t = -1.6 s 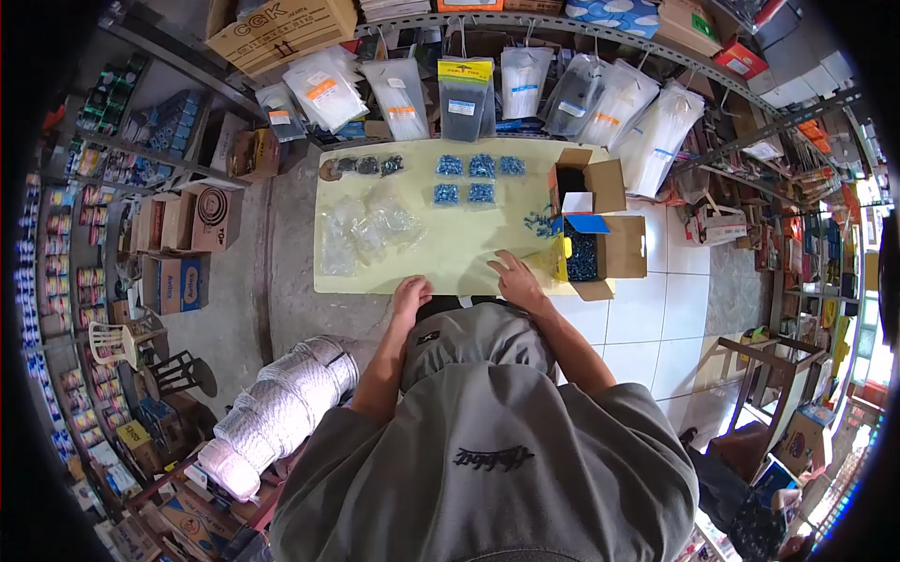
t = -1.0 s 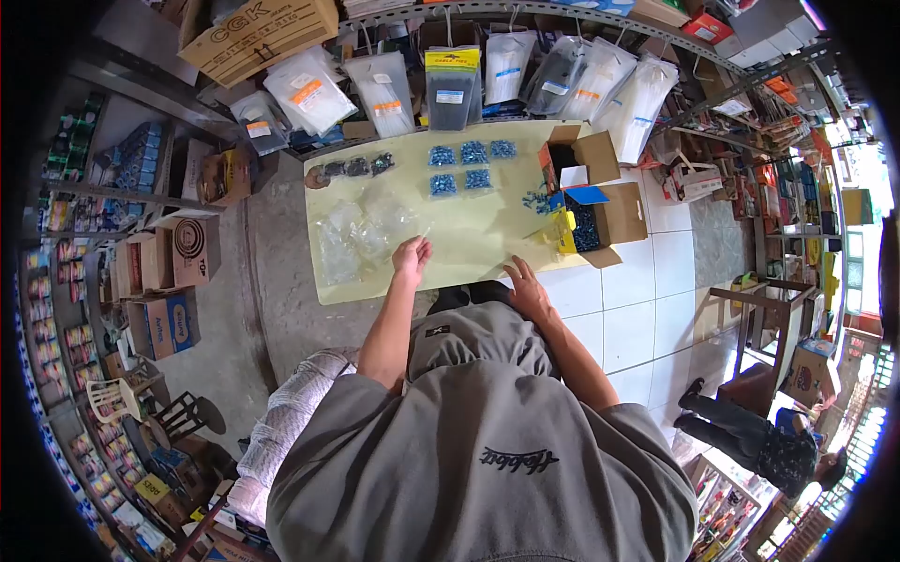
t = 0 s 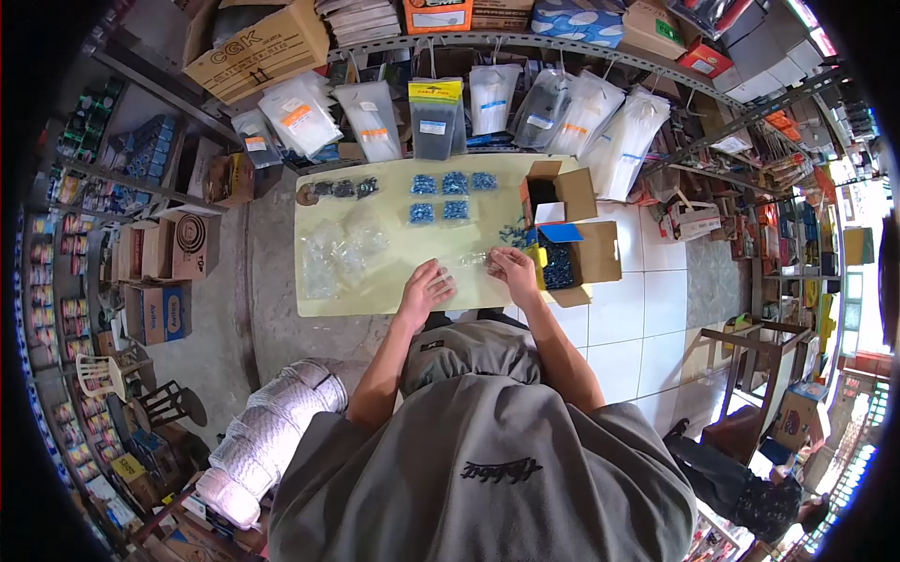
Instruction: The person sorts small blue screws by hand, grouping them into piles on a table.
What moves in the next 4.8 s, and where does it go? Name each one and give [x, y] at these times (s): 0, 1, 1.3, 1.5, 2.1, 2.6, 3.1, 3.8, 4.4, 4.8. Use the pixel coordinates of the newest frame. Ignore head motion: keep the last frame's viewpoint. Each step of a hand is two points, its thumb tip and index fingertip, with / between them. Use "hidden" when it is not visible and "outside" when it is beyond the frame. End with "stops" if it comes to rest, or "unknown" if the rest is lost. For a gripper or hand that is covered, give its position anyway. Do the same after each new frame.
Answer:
small clear plastic bag: [468, 261] [436, 272] [440, 265] [442, 261] [451, 249] [447, 252] [445, 249] [450, 252] stops
left hand: [432, 268]/[434, 261] [433, 268]/[433, 267] [437, 261]/[436, 265] [443, 263]/[438, 263] [445, 257]/[436, 253] [446, 260]/[438, 245] [436, 258]/[434, 241] [457, 270]/[444, 230] [439, 265]/[450, 232] [433, 256]/[431, 224]
right hand: [496, 252]/[493, 250] [441, 275]/[437, 257] [436, 276]/[436, 240] [442, 273]/[443, 233] [463, 250]/[458, 228] [458, 253]/[456, 239] [455, 253]/[454, 240] [462, 246]/[458, 232] [451, 257]/[451, 242] [449, 254]/[456, 240]

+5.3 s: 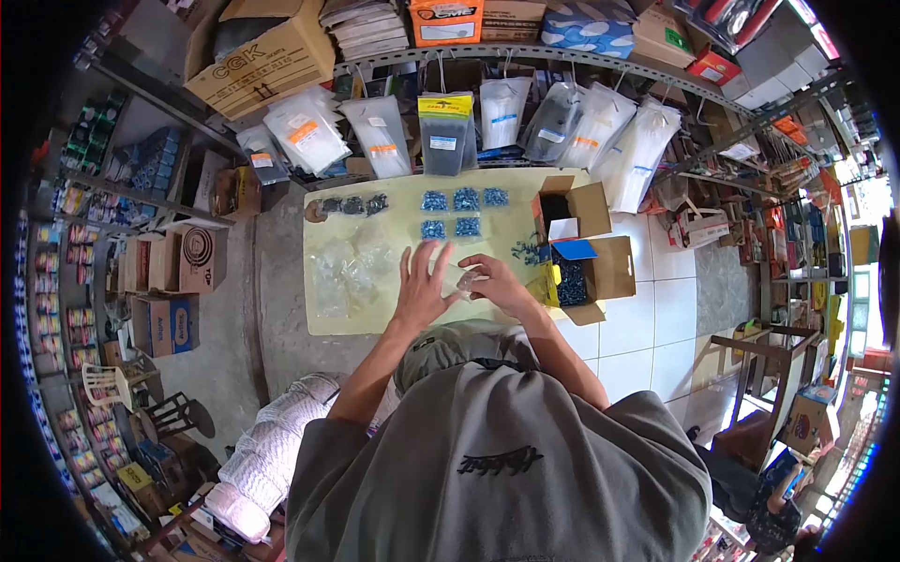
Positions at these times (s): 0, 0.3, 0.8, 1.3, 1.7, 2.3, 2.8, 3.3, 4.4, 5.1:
small clear plastic bag: [468, 282] [465, 287] [437, 281] [433, 286] [430, 291] [431, 293] [440, 293] [428, 324] [427, 312] [423, 321]
left hand: [457, 290]/[450, 247] [470, 301]/[472, 262] [455, 288]/[436, 257] [452, 294]/[429, 265] [449, 296]/[426, 268] [449, 298]/[428, 271] [456, 301]/[440, 272] [443, 327]/[427, 302] [442, 316]/[429, 291] [439, 326]/[425, 301]
right hand: [465, 283]/[462, 267] [467, 286]/[463, 270] [510, 280]/[524, 251] [521, 251]/[520, 239] [522, 244]/[520, 238] [513, 249]/[519, 246] [501, 254]/[519, 225] [503, 247]/[520, 225] [505, 257]/[531, 234] [507, 246]/[516, 232]

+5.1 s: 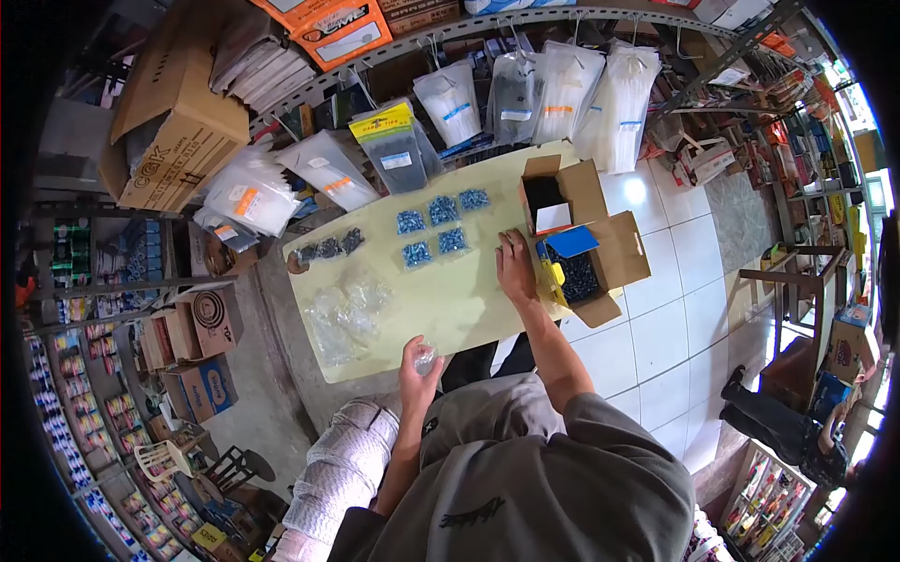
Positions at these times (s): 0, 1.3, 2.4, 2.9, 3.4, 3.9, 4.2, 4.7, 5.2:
small clear plastic bag: [425, 360] [423, 337] [410, 338] stops
left hand: [442, 361]/[422, 338] [442, 336]/[421, 314] [429, 336]/[405, 315] stops
right hand: [498, 252]/[504, 234] [520, 274]/[524, 250] [506, 272]/[506, 240] [515, 278]/[518, 244] [503, 283]/[506, 242] [503, 282]/[500, 247] [512, 280]/[494, 249] [513, 278]/[484, 260] [512, 271]/[499, 243]

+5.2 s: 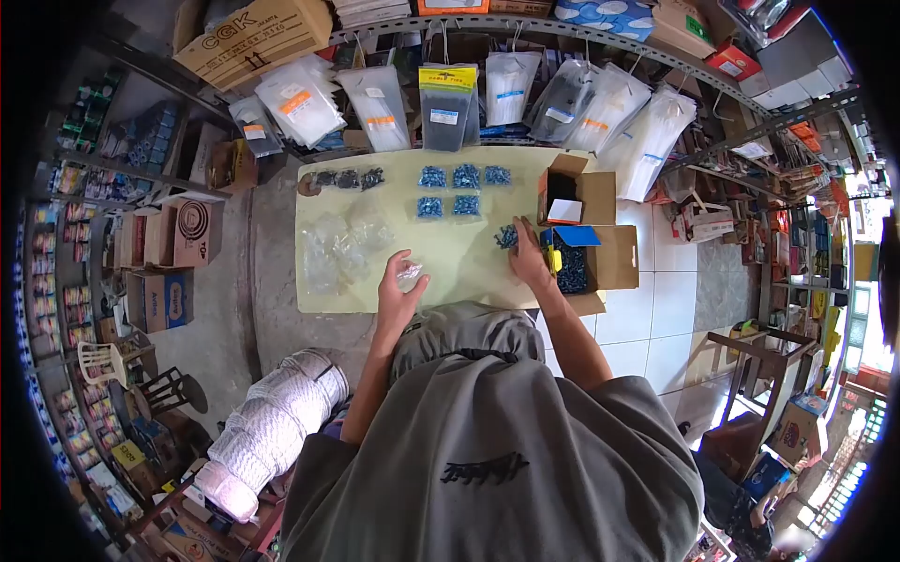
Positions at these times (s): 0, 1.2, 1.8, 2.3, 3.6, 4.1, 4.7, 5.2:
small clear plastic bag: [408, 275] [405, 302] [403, 295] [400, 298] [408, 293] [425, 275] [447, 255] [458, 250]
bunch of small blue screws: [506, 237] hidden hidden hidden hidden [517, 225] [514, 233] [495, 253]
left hand: [426, 278]/[409, 252] [420, 304]/[404, 280] [420, 297]/[405, 272] [418, 300]/[403, 276] [426, 298]/[411, 272] [443, 279]/[429, 252] [466, 260]/[447, 227] [467, 260]/[459, 220]
right hand: [515, 248]/[512, 218] [494, 229]/[501, 225] [495, 231]/[501, 234] [496, 231]/[503, 236] [510, 203]/[515, 220] [528, 199]/[524, 216] [518, 212]/[512, 217] [489, 234]/[477, 245]

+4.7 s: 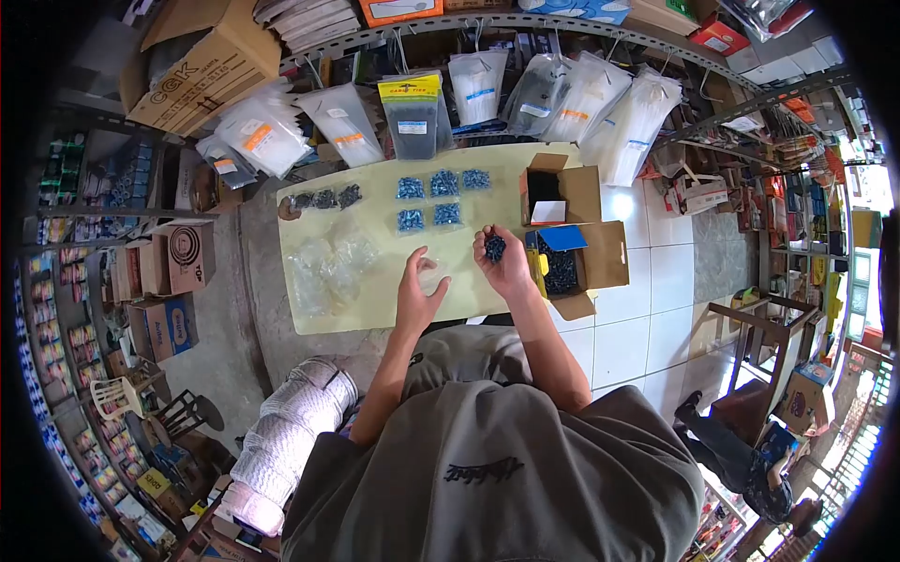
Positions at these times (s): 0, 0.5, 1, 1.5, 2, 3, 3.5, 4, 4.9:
small clear plastic bag: [429, 277] [439, 271] [449, 275] [455, 278] [468, 289] [471, 297] [470, 292] [447, 286] [441, 287]
bunch of small blue screws: [495, 247] [475, 275] [464, 275] [471, 278] [477, 287] [489, 292] [491, 289] [492, 274] [488, 276]
left hand: [449, 280]/[426, 249] [450, 279]/[436, 242] [457, 283]/[450, 252] [461, 285]/[455, 256] [474, 298]/[470, 271] [475, 304]/[476, 278] [470, 301]/[472, 274] [457, 292]/[449, 270] [458, 289]/[442, 269]
right hand: [497, 224]/[491, 231] [466, 258]/[456, 269] [459, 263]/[451, 271] [460, 266]/[453, 272] [464, 274]/[462, 284] [470, 282]/[468, 291] [474, 274]/[468, 284] [488, 256]/[481, 260] [489, 262]/[478, 272]

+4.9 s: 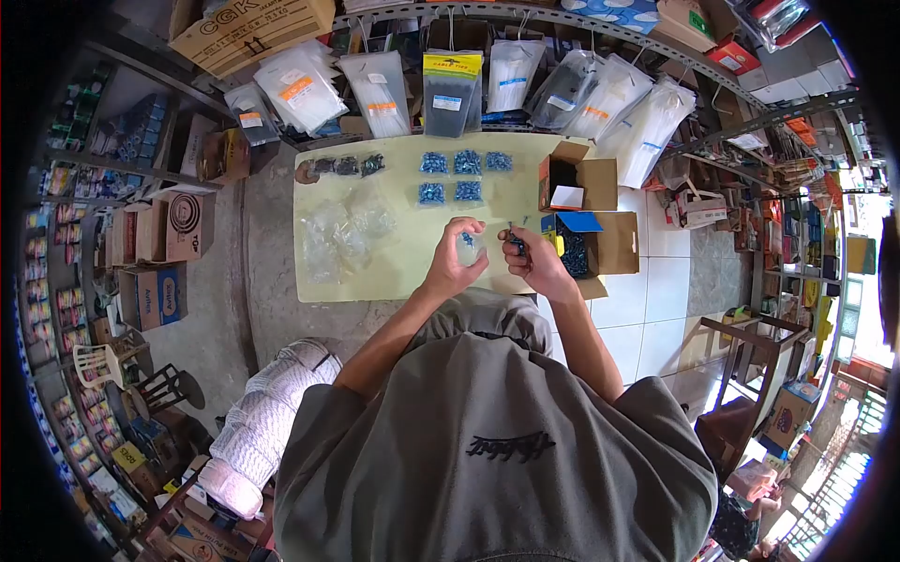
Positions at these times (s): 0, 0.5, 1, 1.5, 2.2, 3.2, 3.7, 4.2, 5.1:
bunch of small blue screws: [515, 243] [511, 245] [504, 252] [497, 258] [491, 231] stops
right hand: [517, 229]/[506, 238] [493, 238]/[485, 232] [496, 249]/[483, 237] [488, 258]/[473, 236] [489, 227]/[483, 213] [490, 229]/[483, 218] [493, 230]/[486, 216] [494, 232]/[485, 221] [497, 235]/[485, 225]

